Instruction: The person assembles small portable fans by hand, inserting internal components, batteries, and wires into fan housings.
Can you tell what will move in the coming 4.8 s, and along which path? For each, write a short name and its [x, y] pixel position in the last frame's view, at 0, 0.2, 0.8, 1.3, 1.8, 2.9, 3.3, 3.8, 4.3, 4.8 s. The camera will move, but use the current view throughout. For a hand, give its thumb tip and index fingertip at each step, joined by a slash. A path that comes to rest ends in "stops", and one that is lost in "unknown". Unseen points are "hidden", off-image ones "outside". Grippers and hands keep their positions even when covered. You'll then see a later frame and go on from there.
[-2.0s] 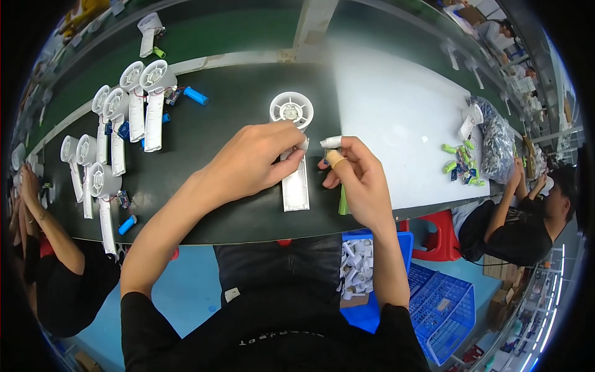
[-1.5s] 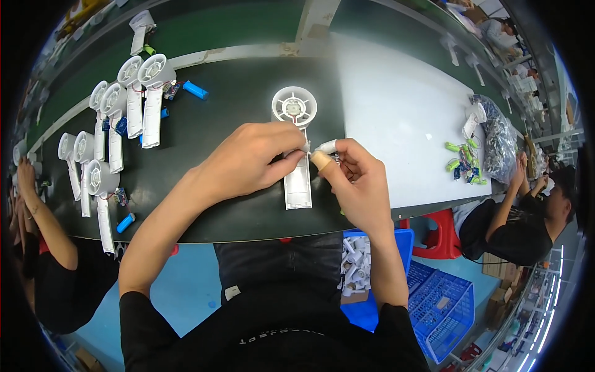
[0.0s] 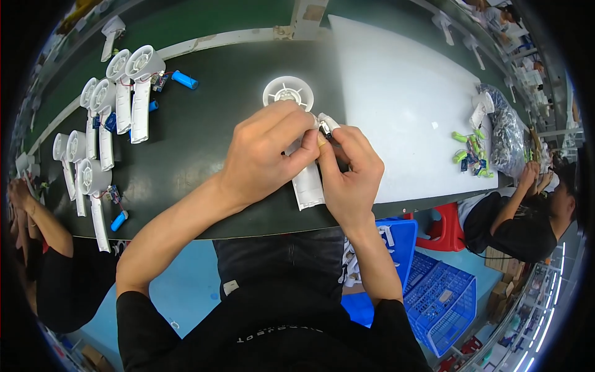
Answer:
white fan housing: [297, 141] [300, 143] [299, 146] [245, 40] [199, 8] outside stops
white fan housing: hidden hidden [439, 20] [439, 20] [429, 18] [296, 138] [307, 140] [305, 141] [313, 141] [307, 141]
green battery with circuit board: [327, 135] [328, 136] [323, 138] [258, 96] [201, 42] [188, 26] stops
green battery with circuit board: hidden hidden hidden hidden hidden [455, 132] [499, 126] [377, 148] [342, 142] [341, 141]
left hand: [309, 134]/[306, 131] [310, 134]/[307, 129] [307, 136]/[305, 127] [241, 20]/[230, 5] outside [293, 114]/[285, 65] [287, 161]/[295, 150] [318, 141]/[317, 131] [327, 132]/[325, 123] [323, 131]/[322, 123]
right hand: [317, 140]/[323, 129] [319, 139]/[325, 129] [317, 140]/[323, 129] [416, 65]/[426, 60] [431, 26]/[426, 27] [463, 135]/[459, 123] [495, 127]/[497, 125] [387, 143]/[385, 127] [332, 135]/[338, 120] [330, 133]/[339, 122]

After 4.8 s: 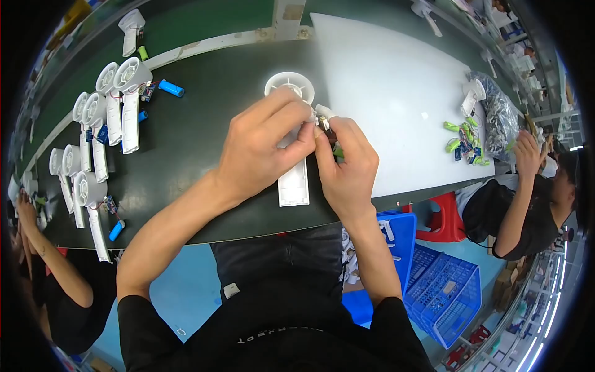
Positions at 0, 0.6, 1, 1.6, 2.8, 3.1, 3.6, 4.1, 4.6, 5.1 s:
white fan housing: [292, 139] [299, 143] [297, 143] [292, 134] [156, 11] stops
white fan housing: [427, 17] [427, 17] [427, 17] [427, 17] [390, 87] [309, 132] [311, 123] [307, 129] [305, 130] [304, 132]
green battery with circuit board: [331, 138] [328, 139] [323, 134] [166, 39] stops
green battery with circuit board: hidden hidden hidden hidden hidden hidden [487, 115] [358, 147] [327, 124] [326, 135]
left hand: [307, 128]/[304, 120] [308, 131]/[306, 123] [308, 131]/[307, 123] [286, 115]/[277, 70] [337, 78]/[315, 35] [281, 118]/[278, 70] [285, 137]/[290, 125] [309, 131]/[310, 120] [310, 127]/[309, 119] [315, 126]/[313, 118]
right hand: [315, 130]/[323, 118] [317, 134]/[324, 122] [314, 135]/[322, 124] [328, 125]/[335, 101] [361, 138]/[368, 107] [482, 106]/[481, 105] [482, 111]/[488, 114] [378, 138]/[383, 119] [317, 129]/[329, 113] [322, 129]/[331, 122]

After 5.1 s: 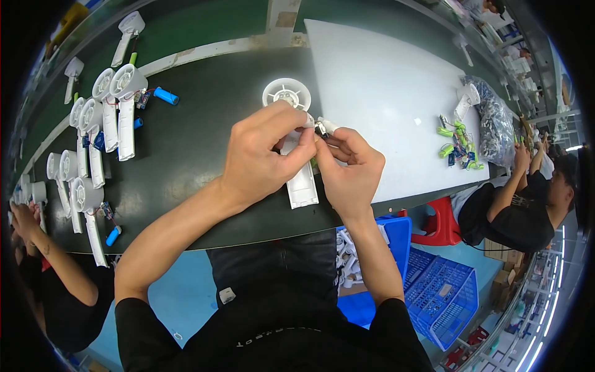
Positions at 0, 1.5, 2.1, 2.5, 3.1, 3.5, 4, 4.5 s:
white fan housing: [294, 142] [210, 25] [134, 22] stops
white fan housing: [467, 100] [469, 103] [385, 126] [305, 122] [306, 144] [307, 145] [302, 144] [314, 146]
green battery with circuit board: [319, 142] [238, 49] [162, 21] stops
green battery with circuit board: hidden hidden hidden [452, 131] [470, 109] [374, 162] [332, 141] [336, 138]
left hand: [307, 134]/[304, 126] [214, 8]/outside [278, 62]/[263, 43] [303, 134]/[285, 108] [288, 154]/[290, 141] [310, 143]/[303, 131] [310, 138]/[308, 128] [321, 137]/[318, 131]
right hand: [313, 137]/[323, 130] [469, 109]/[478, 113] [370, 139]/[391, 113] [448, 118]/[443, 103] [487, 111]/[491, 106] [392, 129]/[385, 118] [322, 141]/[329, 133] [324, 140]/[334, 127]

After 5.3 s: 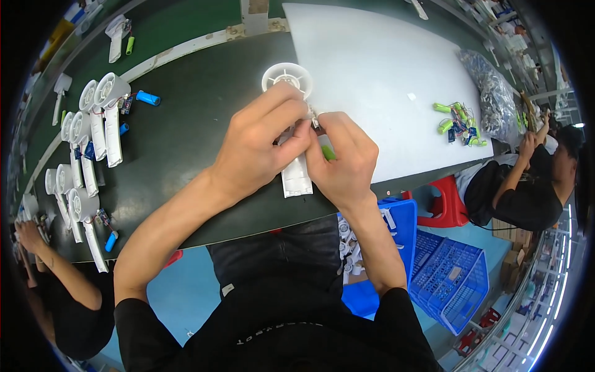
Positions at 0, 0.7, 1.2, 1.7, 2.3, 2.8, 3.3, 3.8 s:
white fan housing: [292, 130] outside outside stops
white fan housing: [418, 8] [418, 8] [415, 5] [288, 112] [253, 122] [257, 123] [253, 124] [249, 125]
green battery with circuit board: [323, 139] [212, 47] [177, 9] stops
green battery with circuit board: hidden hidden hidden hidden hidden [383, 112] [361, 109] [439, 94]
bunch of green batteries with circuit boards: hidden hidden hidden [468, 121] [453, 120] [383, 95] stops
left hand: [302, 125]/[299, 119] [192, 15]/outside [155, 2]/[146, 3] [294, 90]/[274, 50] [258, 93]/[251, 60] [262, 91]/[254, 61] [256, 86]/[245, 55] [260, 141]/[259, 131]
right hand: [309, 127]/[315, 118] [421, 25]/[423, 30] [414, 11]/[412, 11] [334, 163]/[335, 132] [459, 132]/[465, 116] [429, 96]/[430, 78] [378, 126]/[364, 117] [437, 90]/[438, 68]

